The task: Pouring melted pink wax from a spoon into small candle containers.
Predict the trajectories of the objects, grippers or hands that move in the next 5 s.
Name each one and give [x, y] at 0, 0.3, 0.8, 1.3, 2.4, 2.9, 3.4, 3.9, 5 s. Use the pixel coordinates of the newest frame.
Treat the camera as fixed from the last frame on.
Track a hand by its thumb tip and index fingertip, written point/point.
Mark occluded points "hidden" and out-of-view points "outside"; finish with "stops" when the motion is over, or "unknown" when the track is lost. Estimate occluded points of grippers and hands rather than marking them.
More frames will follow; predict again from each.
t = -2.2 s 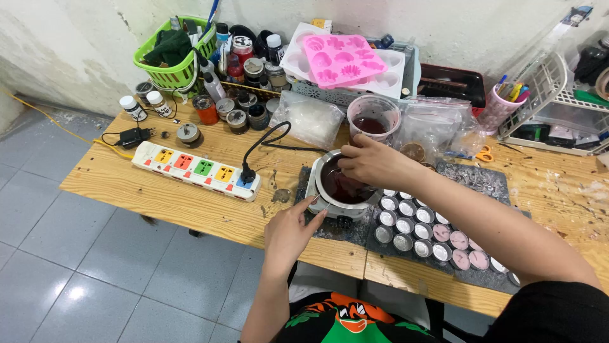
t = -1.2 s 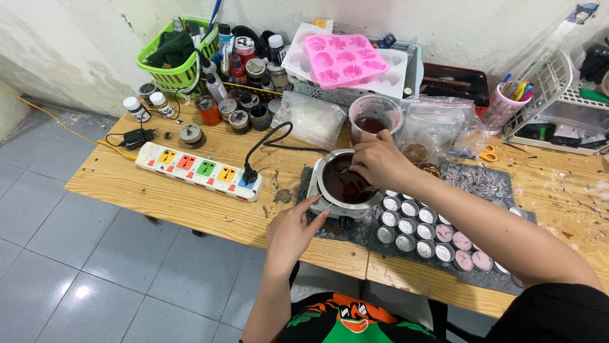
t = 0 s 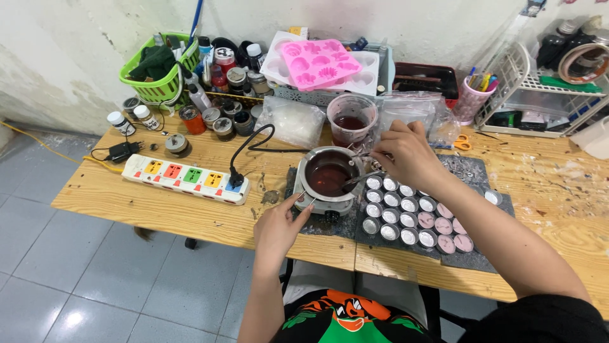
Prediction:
metal tweezers: [364, 156] [445, 143] [499, 181] [498, 186] [439, 204] [370, 194] [346, 186] [348, 189] [468, 196]
candle wick with metal tab: [351, 163] [425, 146] hidden hidden hidden hidden hidden hidden hidden
left hand: [313, 209]/[299, 197] [313, 210]/[301, 199] [314, 212]/[296, 201] [312, 211]/[296, 202] [310, 214]/[299, 205] stops
right hand: [373, 158]/[378, 156] [447, 147]/[454, 147] [503, 182]/[510, 184] [503, 187]/[509, 189] [436, 208]/[441, 200] [372, 200]/[375, 192] [355, 191]/[359, 186] [357, 194]/[362, 190] [471, 201]/[471, 195]

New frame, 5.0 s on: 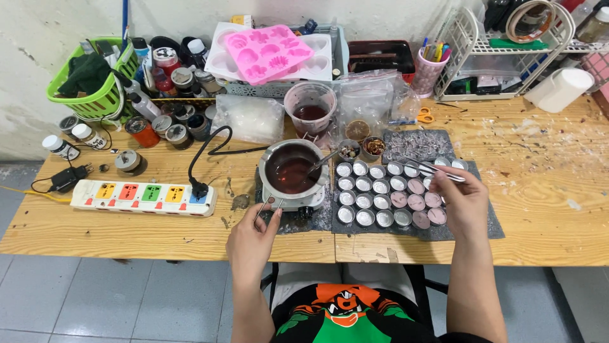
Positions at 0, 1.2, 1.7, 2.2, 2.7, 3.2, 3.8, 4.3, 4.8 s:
metal tweezers: [435, 170] [436, 177] [448, 173] [448, 168] [313, 177] [385, 190] [370, 193] [349, 199] [349, 199]
aluminium tealight cup: [415, 186] [415, 186] [415, 186] [398, 169] [296, 179] [288, 182] [288, 182] [288, 182] [295, 183]
right hand: [439, 175]/[438, 168] [430, 174]/[434, 173] [442, 173]/[444, 168] [451, 165]/[455, 161] [311, 181]/[311, 172] [383, 195]/[387, 195] [335, 175]/[334, 157] [329, 154]/[324, 154] [341, 148]/[331, 154]

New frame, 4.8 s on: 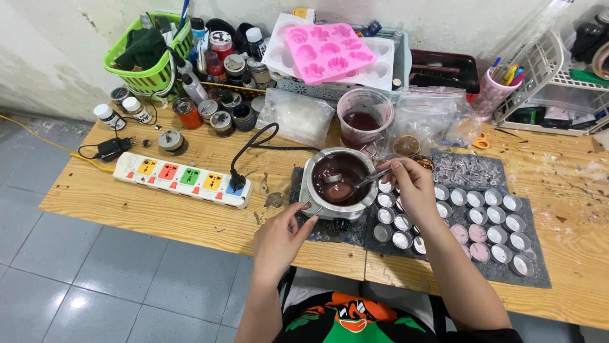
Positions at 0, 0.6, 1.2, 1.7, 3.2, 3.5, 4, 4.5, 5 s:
metal spoon: [367, 180] [360, 164] [358, 170] [359, 165] [360, 177] [357, 174] [360, 182] [356, 187] [359, 180]
right hand: [394, 164]/[382, 168] [389, 172]/[381, 165] [380, 155]/[368, 160] [386, 165]/[379, 162] [384, 186]/[379, 180] [381, 188]/[375, 179] [380, 180]/[378, 177] [369, 192]/[365, 187] [372, 192]/[368, 187]

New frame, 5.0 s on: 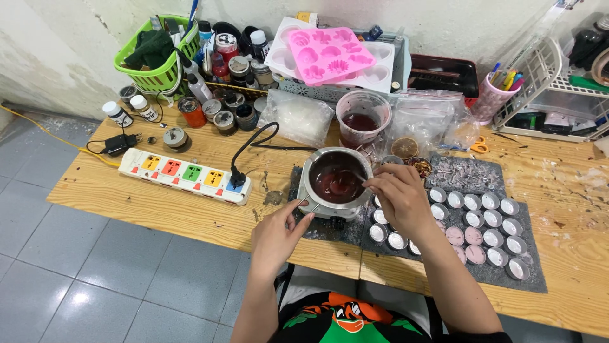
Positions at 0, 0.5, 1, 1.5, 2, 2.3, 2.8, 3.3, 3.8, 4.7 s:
metal spoon: [356, 176] [355, 175] [361, 187] [364, 186] [369, 187] [362, 184] [364, 186] [356, 189] [374, 168] [354, 179]
right hand: [370, 189]/[366, 184] [367, 189]/[363, 182] [368, 193]/[364, 187] [371, 192]/[369, 188] [371, 190]/[370, 187] [365, 194]/[363, 187] [371, 189]/[369, 186] [363, 198]/[360, 191] [385, 181]/[383, 177] [364, 188]/[362, 183]

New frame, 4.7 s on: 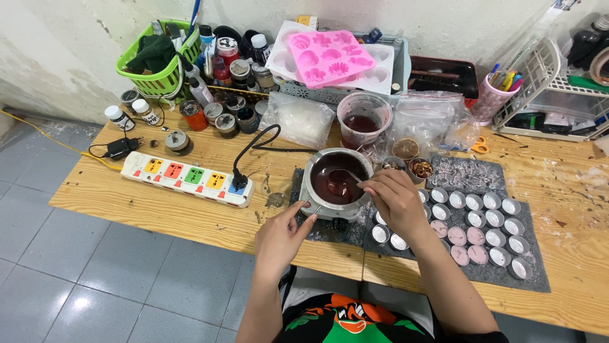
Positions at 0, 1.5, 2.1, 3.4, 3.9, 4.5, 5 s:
metal tweezers: hidden hidden hidden hidden [345, 177] [364, 173] [360, 182]
metal spoon: [354, 178] [361, 172] [365, 186] stops
aluminium tealight cup: [337, 186] [339, 184] [329, 188] [335, 181] [334, 181] [352, 177] [336, 185]
right hand: [365, 188]/[363, 183] [378, 186]/[374, 180] [388, 170]/[376, 176] [426, 181]/[431, 177] [351, 181]/[357, 179] [372, 174]/[378, 176] [368, 185]/[374, 184]

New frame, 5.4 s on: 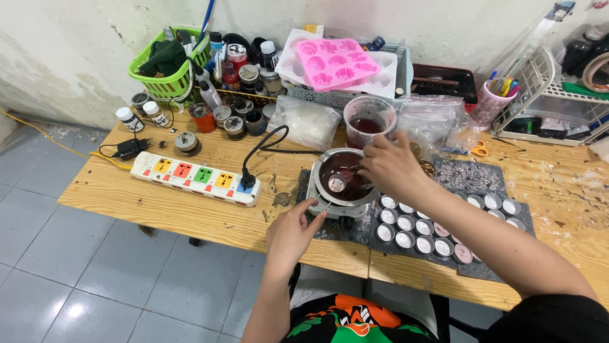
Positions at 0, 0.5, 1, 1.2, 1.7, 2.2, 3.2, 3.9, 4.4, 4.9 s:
metal tweezers: [354, 171] [361, 180] [387, 201] [382, 199] [383, 200] [382, 202] [407, 203] [479, 202] [482, 208] [428, 212]
aluminium tealight cup: [336, 184] [344, 185] [362, 190] [359, 192] [359, 192] [357, 194] [377, 189] [476, 204] stops
right hand: [362, 173]/[370, 170] [369, 188]/[373, 186] [393, 209]/[397, 206] [390, 208]/[393, 206] [391, 211]/[395, 207] [392, 213]/[393, 208] [417, 213]/[417, 206] [493, 221]/[491, 225] [479, 216]/[483, 211] [426, 217]/[432, 219]

